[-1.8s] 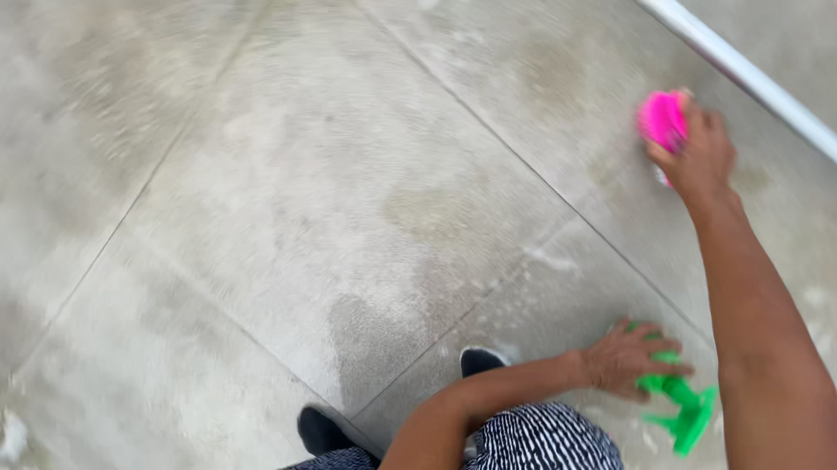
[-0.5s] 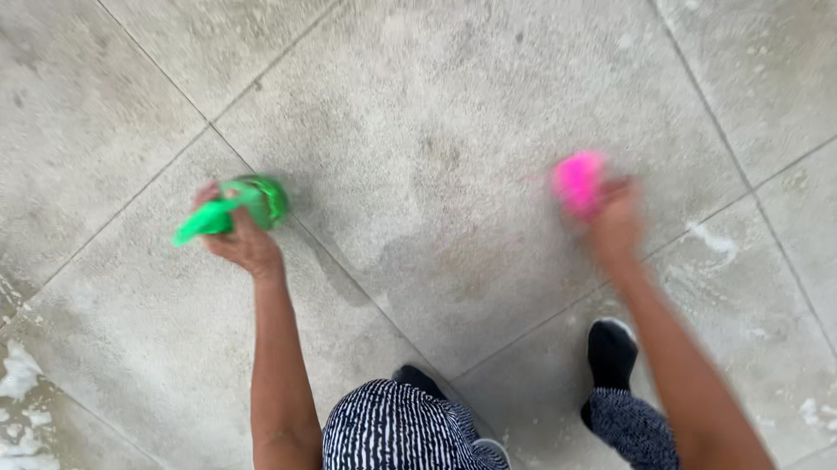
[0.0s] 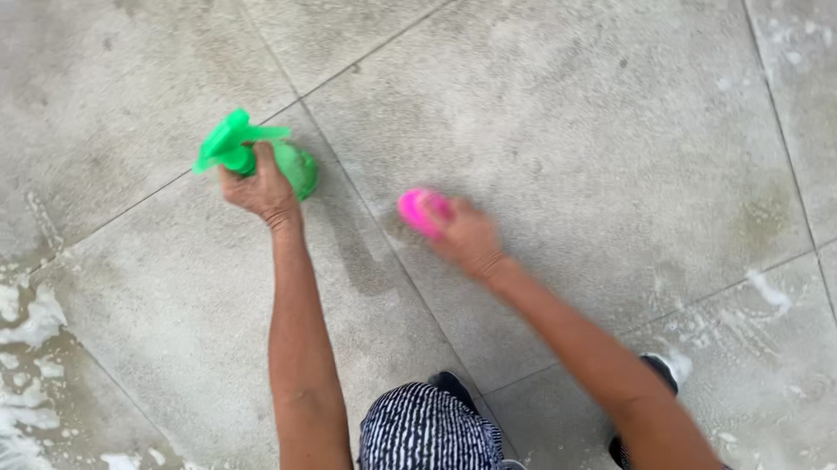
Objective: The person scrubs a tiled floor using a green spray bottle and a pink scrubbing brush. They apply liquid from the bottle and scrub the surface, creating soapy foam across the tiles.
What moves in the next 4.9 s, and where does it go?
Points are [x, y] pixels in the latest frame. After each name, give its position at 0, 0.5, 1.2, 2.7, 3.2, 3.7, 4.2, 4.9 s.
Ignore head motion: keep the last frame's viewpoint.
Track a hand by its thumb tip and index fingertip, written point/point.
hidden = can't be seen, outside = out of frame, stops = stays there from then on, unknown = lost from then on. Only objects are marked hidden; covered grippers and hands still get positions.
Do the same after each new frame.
green spray bottle: [265, 159] [268, 182] [262, 171] [260, 166] [260, 165] [264, 169] [263, 165] [246, 150]
pink scrubbing brush: [426, 211] [593, 122] outside outside [258, 8] outside outside [368, 85]
left hand: [263, 144]/[252, 140] [271, 155]/[247, 148] [254, 144]/[242, 152] [247, 151]/[234, 159] [251, 154]/[239, 161] [253, 154]/[238, 160] [255, 149]/[237, 154] [239, 133]/[218, 140]
right hand: [451, 218]/[447, 184] [591, 148]/[610, 65] outside outside [304, 5]/outside outside outside [391, 68]/[362, 39]

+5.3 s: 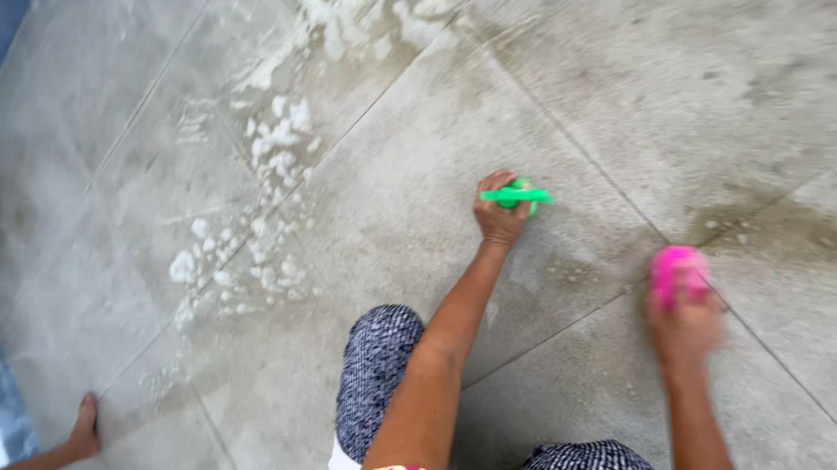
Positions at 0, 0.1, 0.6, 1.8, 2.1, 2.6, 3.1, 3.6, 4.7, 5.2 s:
green spray bottle: [515, 197] [517, 196] [507, 203] [504, 193] [505, 192] [484, 186] [483, 183] [480, 181] [500, 183] [500, 195]
pink scrubbing brush: [679, 277] [615, 282] [572, 206] [704, 231] outside outside [820, 419] outside [756, 295] outside
left hand: [526, 187]/[514, 179] [527, 185]/[514, 178] [516, 196]/[504, 185] [506, 189]/[494, 178] [509, 179]/[496, 171] [485, 179]/[479, 164] [487, 170]/[476, 167] [486, 160]/[474, 164] [496, 166]/[493, 166] [502, 176]/[498, 170]
right hand: [673, 297]/[696, 274] [625, 300]/[635, 266] [597, 223]/[607, 195] [705, 266]/[732, 241] outside outside [811, 444]/outside outside [735, 333]/[792, 330] outside

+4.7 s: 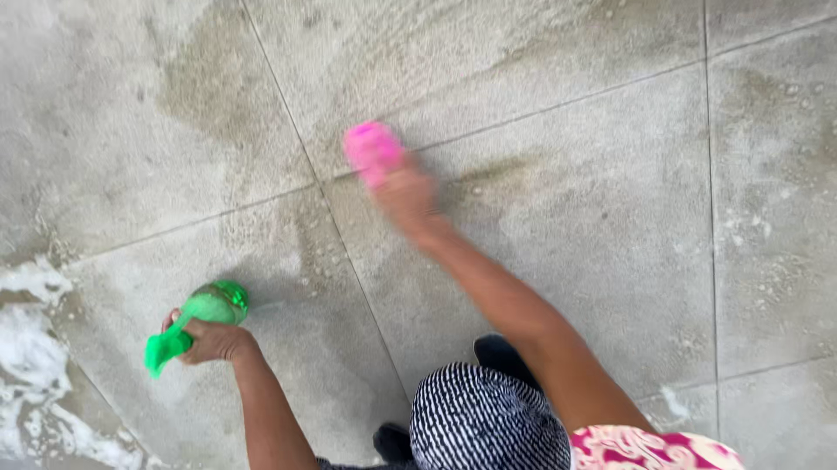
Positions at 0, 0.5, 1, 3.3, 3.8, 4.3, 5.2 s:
green spray bottle: [200, 317] [206, 328] [188, 323] [185, 318] [352, 211] [409, 190] [416, 180]
pink scrubbing brush: [374, 153] [511, 96] [329, 240] [620, 1] [671, 57] [581, 97] [777, 148]
left hand: [175, 322]/[176, 321] [182, 323]/[177, 323] [175, 309]/[169, 309] [157, 312]/[159, 318] [357, 195]/[346, 189] [420, 171]/[407, 164] [426, 168]/[410, 162]
right hand: [409, 177]/[411, 140] [512, 121]/[527, 95] [361, 226]/[336, 224] [611, 34]/[633, 33] [700, 68]/[649, 76] [583, 107]/[611, 84] [785, 167]/[753, 164]

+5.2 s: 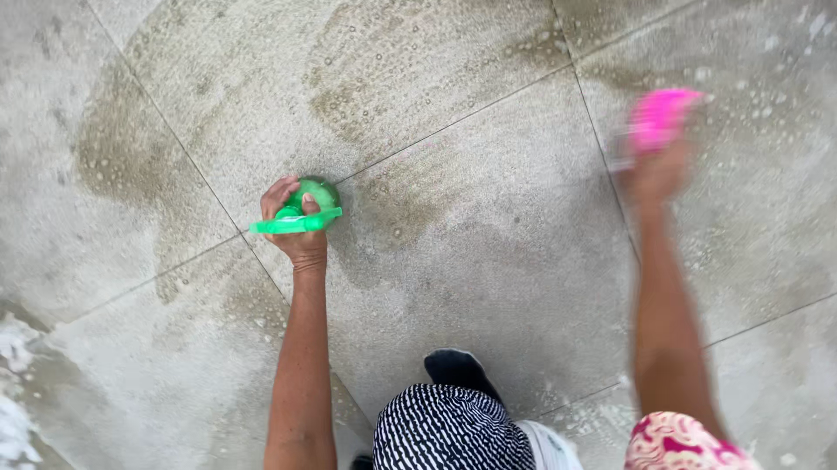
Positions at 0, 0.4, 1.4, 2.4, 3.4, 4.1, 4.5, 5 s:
green spray bottle: [305, 209] [307, 212] [306, 214] [306, 207] [147, 361] [127, 370] [117, 373] [118, 373]
pink scrubbing brush: [659, 120] [452, 104] [319, 27] outside [377, 114] [165, 167] [113, 179] [362, 16]
left hand: [311, 197]/[298, 192] [310, 196]/[298, 192] [308, 201]/[296, 195] [310, 195]/[299, 189] [134, 351]/[124, 352] [115, 359]/[103, 362] [111, 362]/[96, 369] [111, 362]/[97, 366]
right hand: [666, 138]/[646, 138] [482, 104]/[487, 79] [346, 56]/[346, 31] outside [387, 121]/[371, 117] [166, 195]/[170, 172] [117, 198]/[122, 178] [341, 8]/outside

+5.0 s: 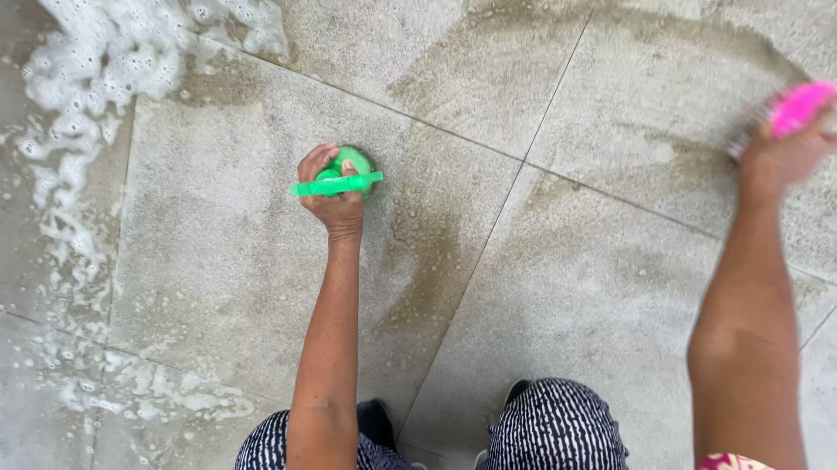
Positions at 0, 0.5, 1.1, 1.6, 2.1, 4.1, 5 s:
green spray bottle: [344, 176] [346, 181] [446, 142] [447, 144] [448, 145] [550, 167] [551, 159]
pink scrubbing brush: [794, 111] outside outside outside outside [599, 233] outside
left hand: [349, 161]/[336, 153] [347, 166]/[337, 160] [455, 122]/[441, 113] [455, 126]/[443, 117] [456, 130]/[441, 119] [566, 149]/[554, 135] [562, 148]/[553, 134]
right hand: [792, 90]/outside outside outside outside [809, 45]/outside [616, 252]/[637, 233] outside

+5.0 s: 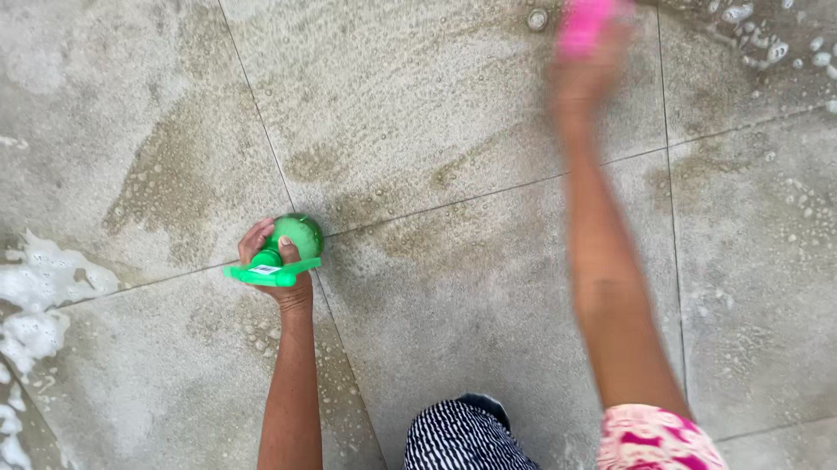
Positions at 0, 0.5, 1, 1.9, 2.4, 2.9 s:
green spray bottle: [284, 251] [286, 257] [289, 260] [290, 248] [129, 409] outside
pink scrubbing brush: [588, 23] outside [425, 2] [503, 116] [298, 236] [187, 290]
left hand: [284, 238]/[271, 232] [287, 243]/[274, 237] [289, 239]/[276, 233] [294, 233]/[276, 228] [123, 397]/[106, 399] outside
right hand: [598, 39]/[588, 33] outside outside [497, 148]/[504, 125] [314, 258]/[292, 250] [197, 295]/[170, 290]

